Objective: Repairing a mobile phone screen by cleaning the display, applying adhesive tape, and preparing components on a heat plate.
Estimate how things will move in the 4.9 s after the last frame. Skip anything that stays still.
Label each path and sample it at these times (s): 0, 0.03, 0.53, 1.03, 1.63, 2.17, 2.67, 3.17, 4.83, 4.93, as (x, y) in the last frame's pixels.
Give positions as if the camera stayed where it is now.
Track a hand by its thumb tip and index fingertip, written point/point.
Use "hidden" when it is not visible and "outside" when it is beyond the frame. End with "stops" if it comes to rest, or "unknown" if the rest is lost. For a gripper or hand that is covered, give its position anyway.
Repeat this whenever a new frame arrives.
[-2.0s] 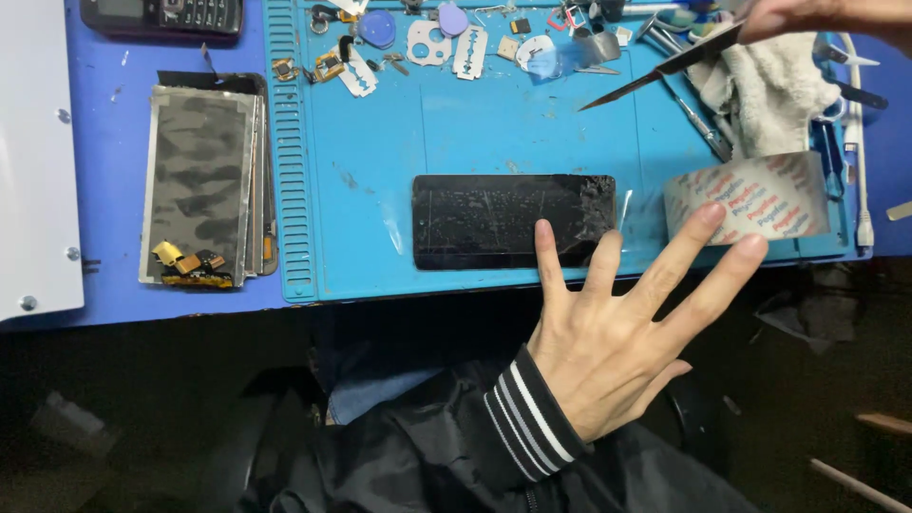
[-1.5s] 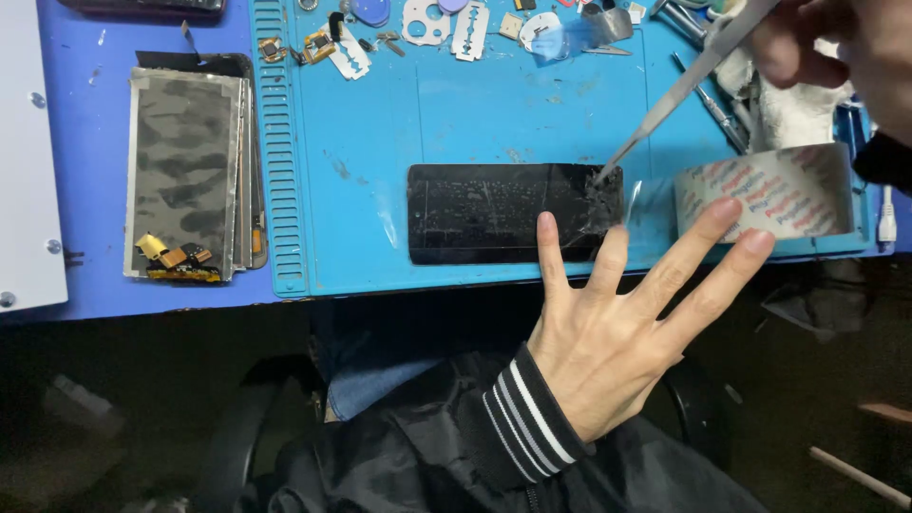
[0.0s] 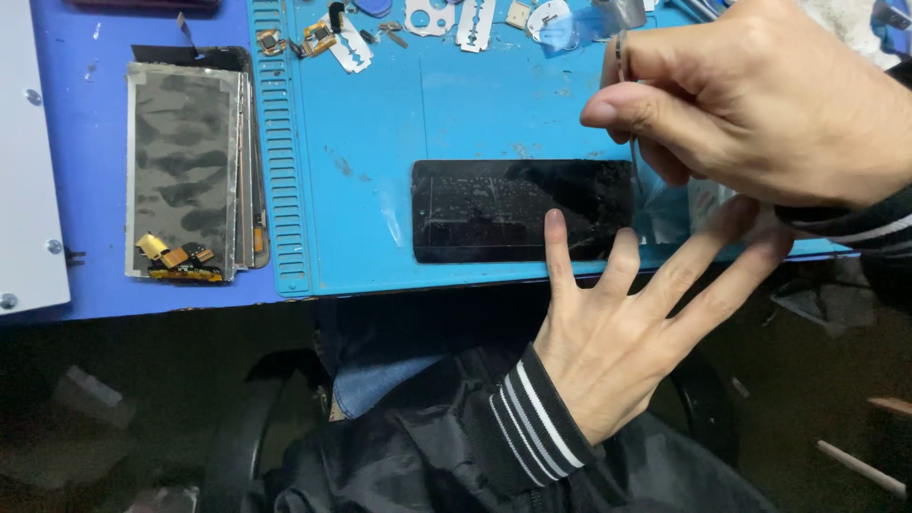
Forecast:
metal scalpel: (624, 71) (623, 71) (613, 77) (695, 98) (741, 153) (682, 151) (672, 153) (665, 175) (898, 37) (892, 40)
left hand: (695, 292)/(770, 235) (694, 293)/(771, 236) (697, 296)/(769, 237) (666, 277)/(769, 233) (674, 281)/(768, 234) (698, 300)/(760, 245) (696, 300)/(755, 245) (694, 307)/(747, 248) (692, 267)/(792, 229) (690, 271)/(791, 234)
right hand: (596, 113)/(634, 141) (596, 115)/(637, 142) (591, 108)/(654, 111) outside/(687, 12) (758, 143)/(761, 174) (668, 151)/(678, 161) (665, 151)/(674, 161) (658, 186)/(666, 190) (881, 142)/(862, 81) (881, 152)/(872, 67)

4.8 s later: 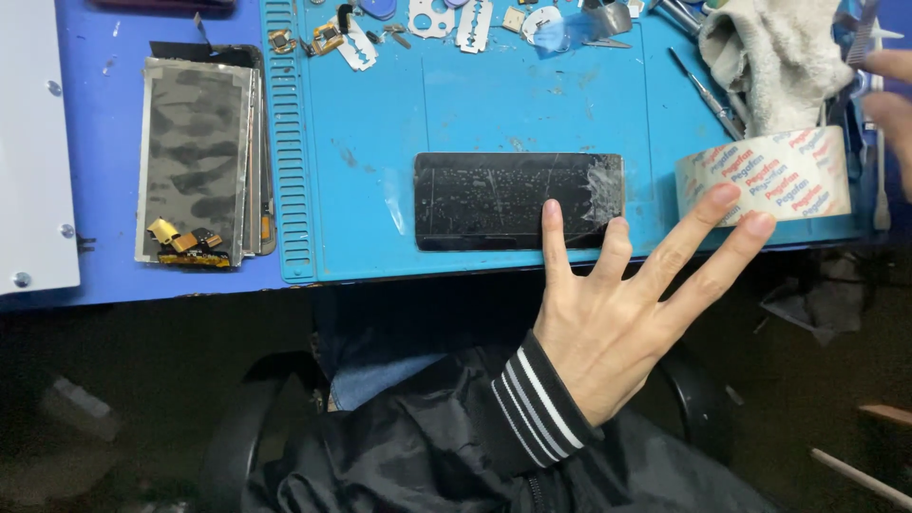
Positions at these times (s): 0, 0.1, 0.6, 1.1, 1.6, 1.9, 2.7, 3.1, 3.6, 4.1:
roll of clear tape: (764, 178) (764, 178) (770, 200) (786, 206) (795, 188) (815, 196) (845, 195) (830, 201) (807, 212) (783, 212)
left hand: (670, 260)/(757, 219) (669, 263)/(756, 224) (612, 173)/(684, 81) (633, 178)/(705, 94) (703, 180)/(787, 80) (774, 185)/(870, 106) (798, 219)/(904, 173) (783, 229)/(828, 180) (767, 215)/(819, 149) (751, 212)/(778, 184)
right hand: (856, 148)/(835, 92) (852, 156)/(837, 77) (742, 240)/(722, 137) (748, 258)/(739, 142) (740, 259)/(773, 158) (715, 248)/(780, 130) (763, 218)/(765, 197) (779, 218)/(787, 216) (791, 206)/(782, 202) (785, 204)/(791, 144)

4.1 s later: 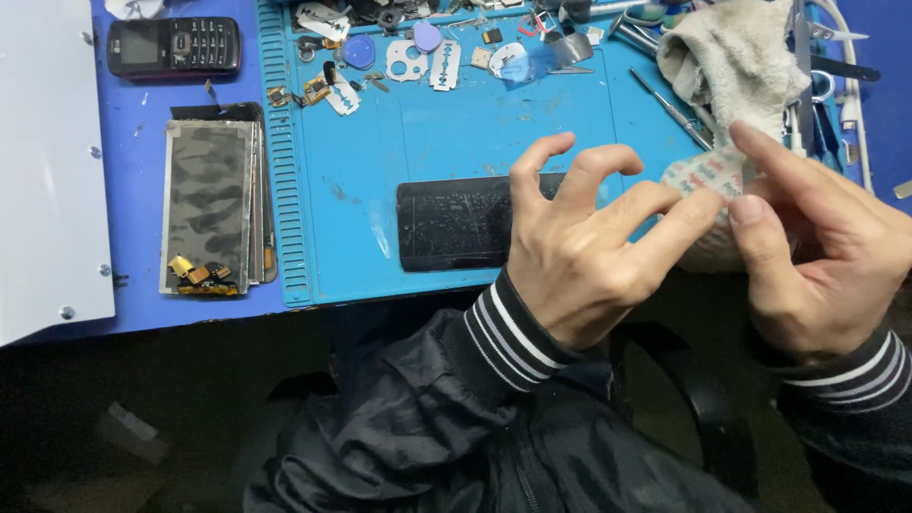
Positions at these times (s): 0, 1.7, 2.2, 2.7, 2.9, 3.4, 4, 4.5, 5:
cracked black phone screen: (487, 222) (487, 222) (487, 222) (487, 222) (487, 222) (521, 233) (536, 233) (349, 265) (471, 264)
roll of clear tape: (715, 207) (733, 210) hidden hidden hidden outside stops
dirty white cloth: (734, 68) (734, 68) (734, 68) (734, 68) (734, 68) (734, 68) (714, 71) (701, 72) outside
left hand: (691, 209)/(709, 182) (807, 340)/(822, 218) (608, 384)/(603, 377) (386, 281)/(367, 226) (465, 269)/(440, 152) (461, 214)/(463, 226) (498, 231)/(511, 222) (294, 228)/(264, 164) (454, 221)/(445, 145)
right hand: (740, 201)/(739, 144) (775, 195)/(826, 127) unknown

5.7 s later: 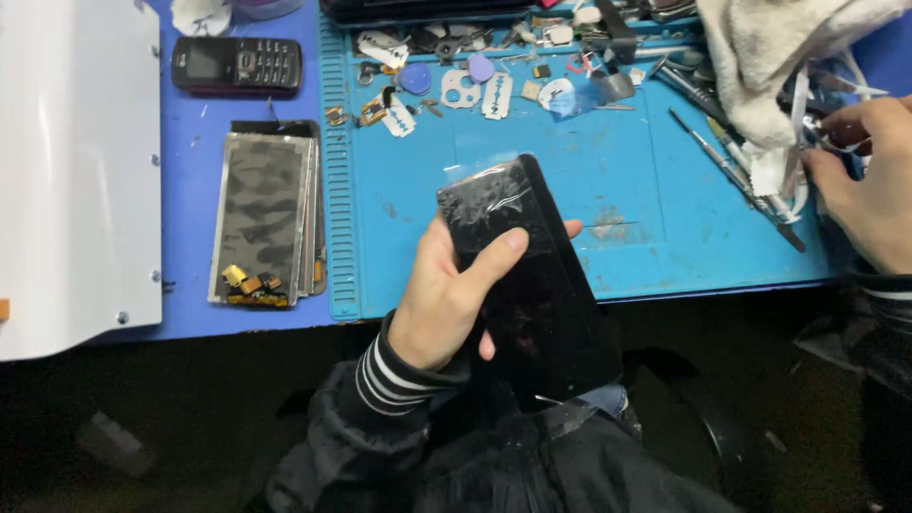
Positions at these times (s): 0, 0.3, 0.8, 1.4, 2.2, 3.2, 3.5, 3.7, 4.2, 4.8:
cracked black phone screen: (532, 282) (530, 294) (511, 310) (518, 306) (527, 316) (526, 321) stops
small silver scissors: (826, 140) (810, 152) (743, 183) (642, 230) (626, 242) (627, 233) (622, 239) (617, 239) stops
left hand: (520, 238)/(534, 203) (525, 245)/(517, 182) (522, 263)/(539, 193) (526, 261)/(540, 243) (540, 274)/(563, 239) (540, 281)/(564, 235) (542, 280)/(567, 243) (544, 282)/(564, 248) (544, 284)/(559, 263) (543, 289)/(553, 277)
right hand: (822, 154)/(838, 132) (818, 169)/(822, 138) (771, 239)/(747, 218) (672, 284)/(644, 225) (670, 297)/(635, 246) (660, 271)/(625, 239) (664, 285)/(623, 238) (656, 287)/(613, 240) (652, 291)/(611, 246) (654, 297)/(615, 259)

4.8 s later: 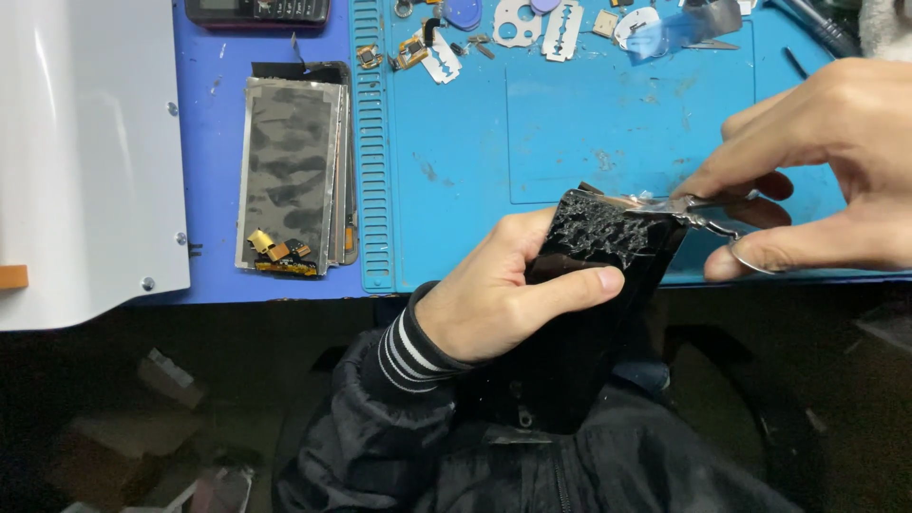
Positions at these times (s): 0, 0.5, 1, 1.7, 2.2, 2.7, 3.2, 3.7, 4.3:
cracked black phone screen: (581, 313) (583, 315) (584, 314) (584, 316) (584, 316) (586, 318) (589, 294) (557, 178) (557, 188)
small silver scissors: (691, 214) (680, 212) (685, 208) (671, 212) (670, 211) (662, 213) (730, 125) (742, 184) (684, 247)
left hand: (607, 281)/(619, 264) (611, 285)/(605, 278) (609, 285)/(615, 270) (609, 290)/(616, 278) (610, 292)/(624, 269) (611, 294)/(629, 271) (600, 256)/(606, 243) (545, 246)/(426, 109) (668, 272)/(644, 200)
right hand: (734, 282)/(690, 232) (723, 277)/(677, 232) (720, 263)/(685, 222) (713, 265)/(676, 230) (712, 263)/(679, 227) (697, 268)/(666, 231) (729, 184)/(715, 145) (753, 235)/(748, 192) (712, 236)/(706, 201)

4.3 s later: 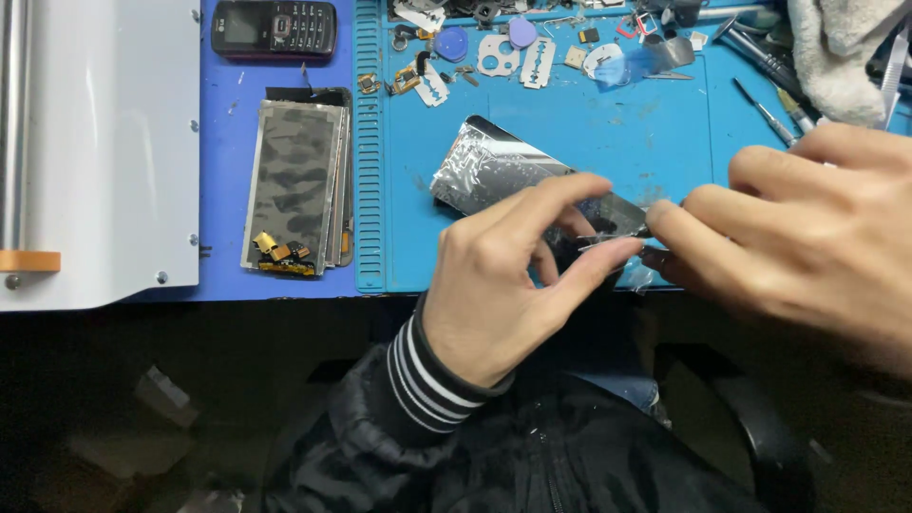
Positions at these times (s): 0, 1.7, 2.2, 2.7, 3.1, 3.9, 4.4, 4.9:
cracked black phone screen: (539, 200) (539, 200) (539, 200) (539, 192) (546, 189) (676, 151) (611, 227) (610, 245)
small silver scissors: (648, 237) (745, 173) (745, 173) (745, 173) (745, 173) (745, 173) (745, 173) (721, 173)
left hand: (630, 251)/(606, 188) (655, 386)/(658, 360) (641, 390)/(637, 375) (546, 212)/(610, 178) (534, 171)/(619, 114) (710, 286)/(631, 74) (618, 281)/(618, 178) (628, 255)/(636, 221)
right hand: (679, 235)/(671, 203) (716, 352)/(700, 367) unknown

